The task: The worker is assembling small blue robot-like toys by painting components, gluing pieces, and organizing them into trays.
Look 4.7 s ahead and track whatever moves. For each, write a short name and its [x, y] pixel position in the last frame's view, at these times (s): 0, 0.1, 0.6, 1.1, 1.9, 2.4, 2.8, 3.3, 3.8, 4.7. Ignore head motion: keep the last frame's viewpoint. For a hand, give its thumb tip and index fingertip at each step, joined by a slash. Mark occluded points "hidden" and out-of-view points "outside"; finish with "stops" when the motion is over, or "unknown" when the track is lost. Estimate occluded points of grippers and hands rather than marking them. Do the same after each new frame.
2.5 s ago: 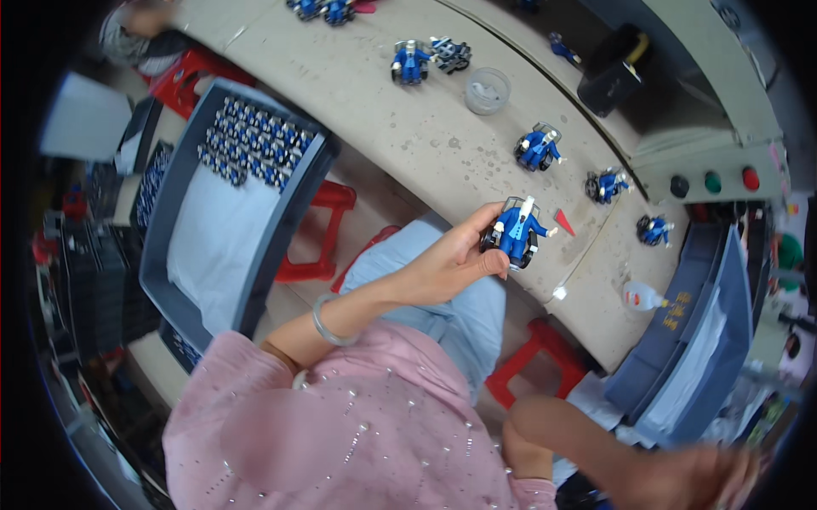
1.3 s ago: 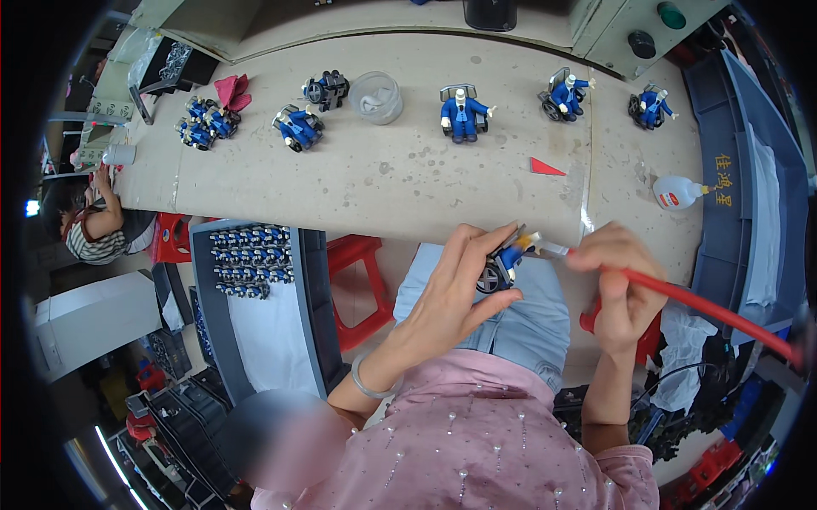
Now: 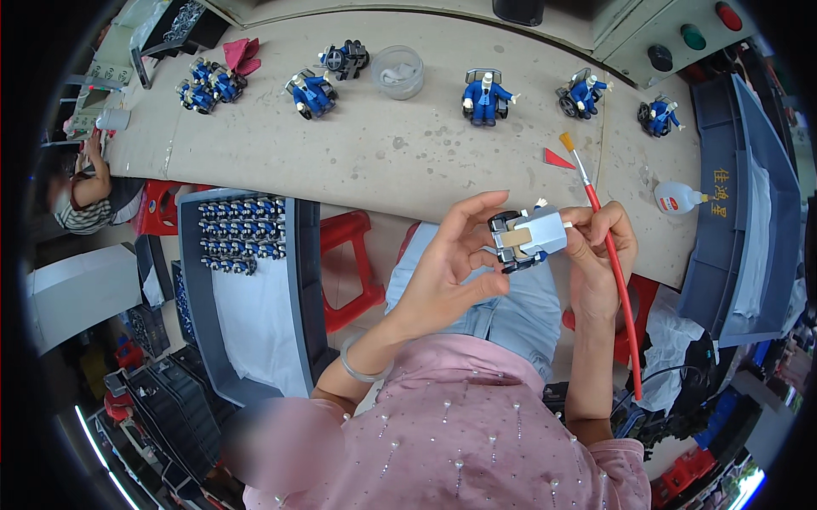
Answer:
blue toy figure in wheelchair: [526, 238] [526, 239] [531, 240] [518, 243] [505, 237] [514, 255] [509, 256] [354, 235] [250, 278] [256, 276]
red-handled paintbrush: [614, 261] [614, 261] [608, 246] [598, 243] [608, 259] [605, 256] [603, 251] hidden hidden [773, 273]
left hand: [518, 295]/[499, 194] [514, 278]/[501, 196] [508, 259]/[512, 211] [503, 262]/[522, 240] [482, 240]/[507, 213] [505, 266]/[519, 220] [492, 273]/[517, 224] [357, 278]/[336, 208] [262, 277]/[246, 280] [264, 271]/[247, 276]
right hand: [561, 231]/[594, 240] [563, 231]/[593, 238] [564, 220]/[589, 228] [556, 223]/[579, 228] [554, 226]/[580, 226] [549, 240]/[584, 235] [545, 235]/[580, 229] unknown

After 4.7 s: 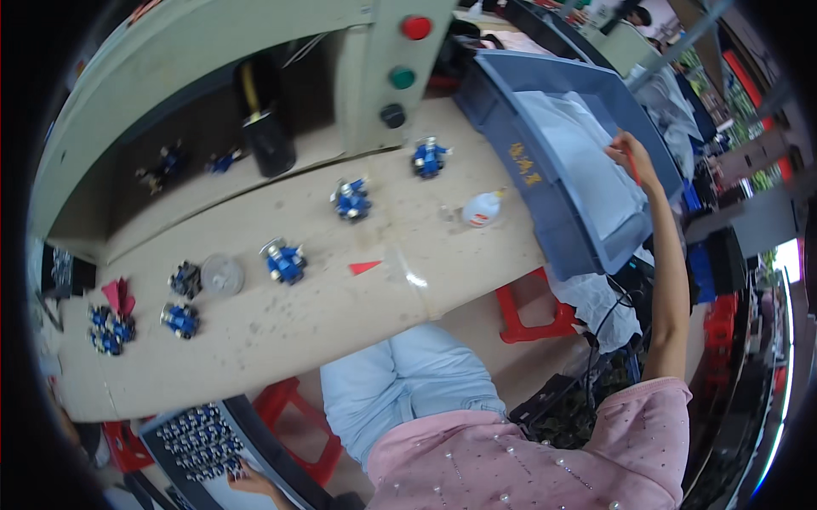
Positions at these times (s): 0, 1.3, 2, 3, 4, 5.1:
red-handled paintbrush: [633, 166] [658, 147] [431, 305] [446, 310] [434, 306] [437, 301]
blue toy figure in wheelchair: hidden [579, 103] [318, 351] [328, 340] [329, 343] [322, 344]
left hand: [238, 461]/[229, 472] [269, 418]/[217, 405] [327, 373]/[317, 330] [351, 359]/[321, 333] [352, 361]/[325, 336] [343, 359]/[320, 336]
right hand: [607, 150]/[615, 144] [596, 104]/[618, 109] [375, 314]/[352, 279] [388, 335]/[383, 328] [381, 332]/[380, 325] [388, 323]/[385, 318]

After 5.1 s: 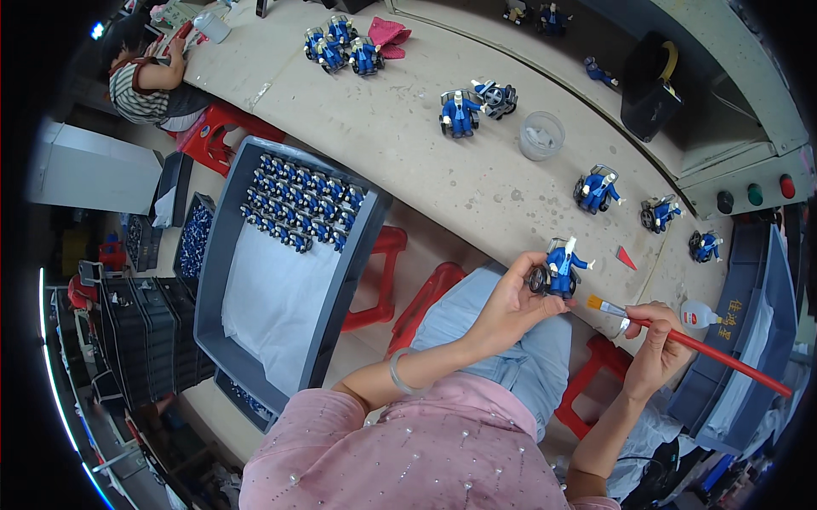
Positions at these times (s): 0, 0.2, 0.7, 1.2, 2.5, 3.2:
red-handled paintbrush: [691, 342] [690, 342] [690, 341] [722, 345] [738, 351] [808, 317]
blue toy figure in wheelchair: [558, 270] [557, 270] [552, 267] [538, 246] [522, 241] [525, 247]
left hand: [563, 298]/[558, 262] [561, 297]/[557, 262] [560, 295]/[556, 259] [545, 274]/[543, 241] [528, 267]/[526, 233] [526, 269]/[527, 243]
right hand: [661, 322]/[634, 311] [661, 322]/[634, 311] [662, 317]/[636, 313] [709, 321]/[684, 324] [733, 328]/[710, 326] [803, 283]/[791, 275]

